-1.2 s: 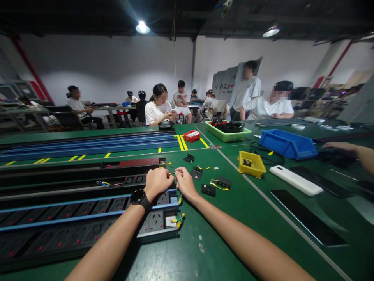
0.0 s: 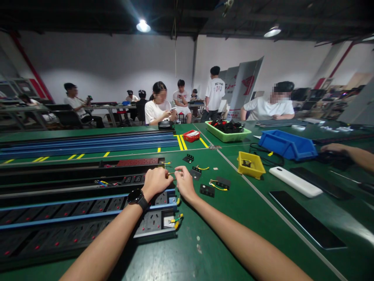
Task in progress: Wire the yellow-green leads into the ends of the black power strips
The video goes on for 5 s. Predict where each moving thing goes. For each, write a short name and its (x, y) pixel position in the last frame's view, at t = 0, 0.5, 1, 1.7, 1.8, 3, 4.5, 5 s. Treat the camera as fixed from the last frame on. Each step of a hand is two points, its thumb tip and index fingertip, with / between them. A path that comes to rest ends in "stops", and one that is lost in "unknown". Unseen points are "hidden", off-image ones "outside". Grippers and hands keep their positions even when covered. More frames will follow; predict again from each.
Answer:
black plastic end cap: (195, 174) (192, 175) (189, 177) (188, 174) (183, 175) (176, 175) hidden (174, 176)
right hand: (176, 172)/(175, 171) (191, 160)/(188, 158) (195, 172)/(195, 173) (191, 177)/(190, 179) (188, 182)/(186, 183) (174, 181)/(172, 173) unknown

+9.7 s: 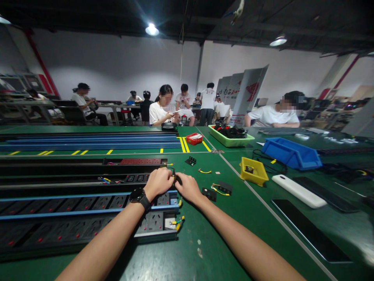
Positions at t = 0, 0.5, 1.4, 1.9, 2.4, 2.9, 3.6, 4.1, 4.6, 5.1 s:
left hand: (170, 176)/(170, 181) (170, 176)/(170, 181) (170, 176)/(170, 181) (166, 172)/(167, 176) (177, 212)/(173, 208) (180, 226)/(174, 223) (181, 225)/(178, 224) (181, 225)/(178, 223) (179, 223)/(178, 225) (180, 224)/(176, 226)
right hand: (177, 181)/(173, 177) (177, 181)/(173, 177) (177, 182)/(173, 176) (182, 180)/(178, 170) (214, 174)/(210, 172) (219, 181)/(215, 180) (215, 185)/(213, 185) (218, 178)/(217, 178) (196, 195)/(195, 197) (185, 207)/(186, 208)

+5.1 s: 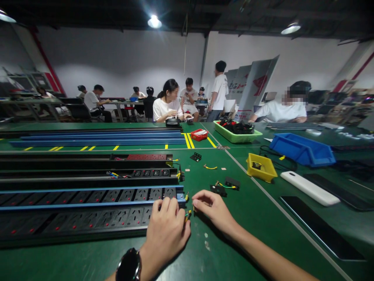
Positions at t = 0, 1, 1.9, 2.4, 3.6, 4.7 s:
right hand: (192, 201)/(193, 202) (188, 205)/(187, 206) (190, 198)/(191, 199) (189, 203)/(187, 201) (186, 205)/(187, 205) (185, 207)/(183, 211)

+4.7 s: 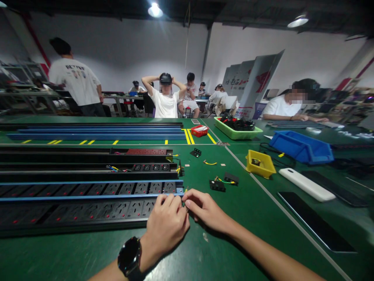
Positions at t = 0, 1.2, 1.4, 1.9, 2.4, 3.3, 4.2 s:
yellow-green lead: (184, 205) (188, 209) stops
right hand: (184, 201)/(182, 204) (197, 197)/(191, 196) (194, 204)/(188, 204) (189, 209)/(186, 210) (188, 207)/(187, 210) (204, 191)/(199, 189) (213, 185)/(219, 194)

